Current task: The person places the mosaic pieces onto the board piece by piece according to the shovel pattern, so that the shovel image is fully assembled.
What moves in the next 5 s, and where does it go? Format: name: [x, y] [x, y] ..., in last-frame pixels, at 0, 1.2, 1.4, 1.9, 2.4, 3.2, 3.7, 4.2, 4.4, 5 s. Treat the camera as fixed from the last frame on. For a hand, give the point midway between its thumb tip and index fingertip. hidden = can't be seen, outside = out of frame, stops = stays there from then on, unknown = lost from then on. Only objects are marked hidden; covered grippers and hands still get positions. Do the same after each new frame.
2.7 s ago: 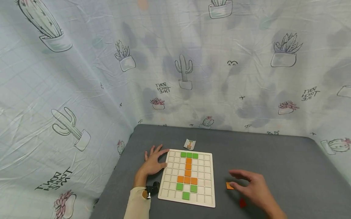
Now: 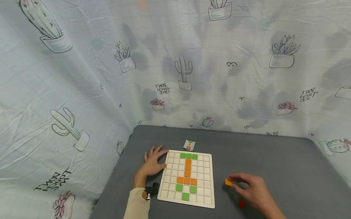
orange square tile: [229, 182] [202, 177] [197, 180] [190, 184] [188, 187] stops
right hand: [229, 184] [202, 179] [197, 181] [189, 187] [185, 189] [188, 188] [210, 186] [232, 196] [239, 200] [234, 207]

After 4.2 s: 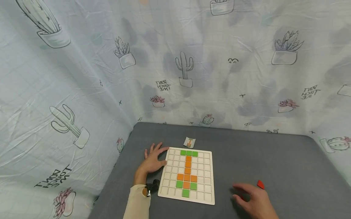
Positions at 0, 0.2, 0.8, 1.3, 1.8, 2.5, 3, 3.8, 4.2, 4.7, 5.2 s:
red quarter-circle tile: hidden hidden [239, 201] [238, 202] [237, 200] [215, 185] [198, 180] [180, 189] stops
right hand: [232, 194] [239, 198] [234, 204] [237, 206] [235, 204] [214, 188] [196, 182] [177, 192] [175, 196] stops

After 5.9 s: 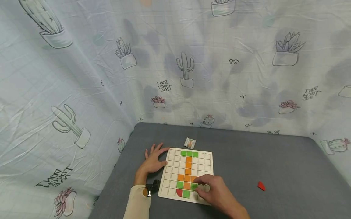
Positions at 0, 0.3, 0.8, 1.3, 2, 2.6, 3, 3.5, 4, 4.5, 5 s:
red quarter-circle tile: [262, 186] [262, 186] [262, 186] [262, 186] [256, 183] [254, 182] [248, 180] [227, 180] [206, 186] [195, 194] [193, 194]
right hand: [193, 188] [214, 183] [252, 182] [264, 184] [253, 185] [251, 186] [245, 182] [225, 182] [203, 188] [191, 197] [188, 199]

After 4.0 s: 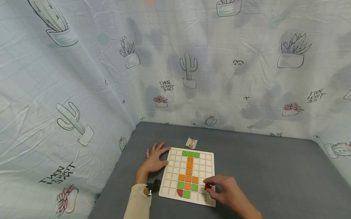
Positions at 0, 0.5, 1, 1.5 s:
red quarter-circle tile: [208, 187] [196, 194] stops
right hand: [205, 189] [192, 197] [189, 199] [188, 198]

